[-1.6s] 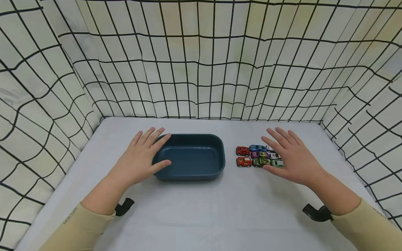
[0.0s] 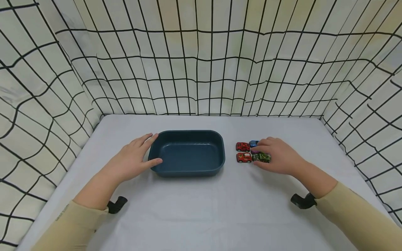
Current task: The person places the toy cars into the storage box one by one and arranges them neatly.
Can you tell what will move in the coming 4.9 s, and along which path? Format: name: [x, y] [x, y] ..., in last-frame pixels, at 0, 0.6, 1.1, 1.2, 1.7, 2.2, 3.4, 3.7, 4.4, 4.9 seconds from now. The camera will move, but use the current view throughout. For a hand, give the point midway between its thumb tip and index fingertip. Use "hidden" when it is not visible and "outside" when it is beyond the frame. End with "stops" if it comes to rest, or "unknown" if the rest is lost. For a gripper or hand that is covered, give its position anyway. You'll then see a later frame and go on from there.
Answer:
orange-red toy car with white markings: [244, 158] [244, 158] [244, 157] [244, 157] [244, 157] [245, 155] [215, 136] [196, 142] [184, 152] [183, 154]
right hand: [244, 157] [240, 158] [237, 159] [238, 158] [239, 158] [239, 156] [210, 138] [192, 143] [180, 151] [178, 154]

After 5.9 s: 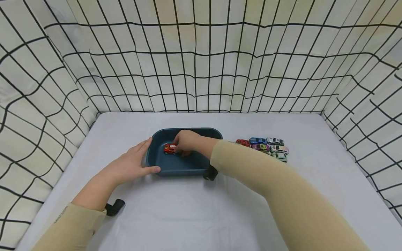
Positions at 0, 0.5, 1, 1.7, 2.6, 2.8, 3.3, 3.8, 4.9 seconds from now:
red toy car: [243, 143] [243, 143] [243, 143] [243, 143] [243, 143] [243, 143] [243, 144] [243, 143] [240, 133]
right hand: [167, 148] [165, 146] [165, 144] [169, 133] [236, 134] [239, 136] [236, 141] [238, 145] [235, 135]

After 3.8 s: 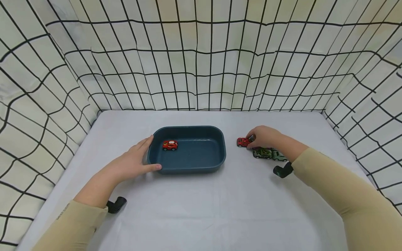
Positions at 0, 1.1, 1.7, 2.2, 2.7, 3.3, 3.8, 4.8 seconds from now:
red toy car: [244, 142] [241, 131] [221, 127] [193, 139] [182, 155] [177, 154] [174, 155] [167, 154]
right hand: [239, 144] [236, 133] [216, 130] [189, 141] [178, 155] [174, 156] [173, 154] [166, 154]

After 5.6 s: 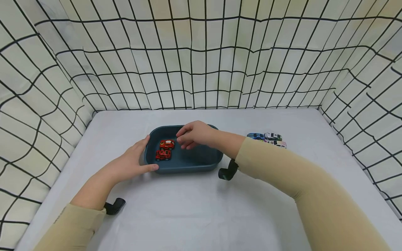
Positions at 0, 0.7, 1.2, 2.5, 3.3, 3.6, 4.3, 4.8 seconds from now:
blue toy car: [255, 136] [255, 136] [255, 136] [252, 135] [248, 128] [245, 126] [212, 131] [182, 158]
right hand: [170, 139] [231, 127] [255, 130] [247, 135] [243, 129] [239, 127] [207, 133] [179, 157]

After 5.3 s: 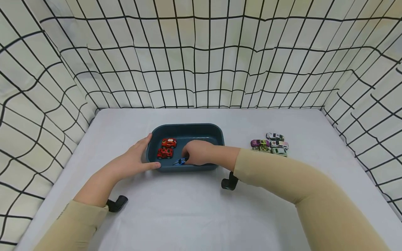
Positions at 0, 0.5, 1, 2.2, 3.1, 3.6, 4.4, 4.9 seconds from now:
blue toy car: [180, 162] [172, 162] [165, 161] stops
right hand: [176, 161] [169, 161] [165, 160] [167, 156] [215, 127] [260, 131] [258, 141] [254, 142]

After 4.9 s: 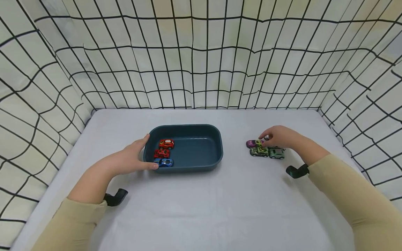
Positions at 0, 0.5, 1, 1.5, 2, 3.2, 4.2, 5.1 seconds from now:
purple and lime toy car: [254, 144] [249, 143] [242, 143] [239, 142] [234, 127] [184, 144] stops
right hand: [252, 143] [246, 143] [239, 144] [235, 142] [230, 130] [181, 145] [181, 143] [181, 132]

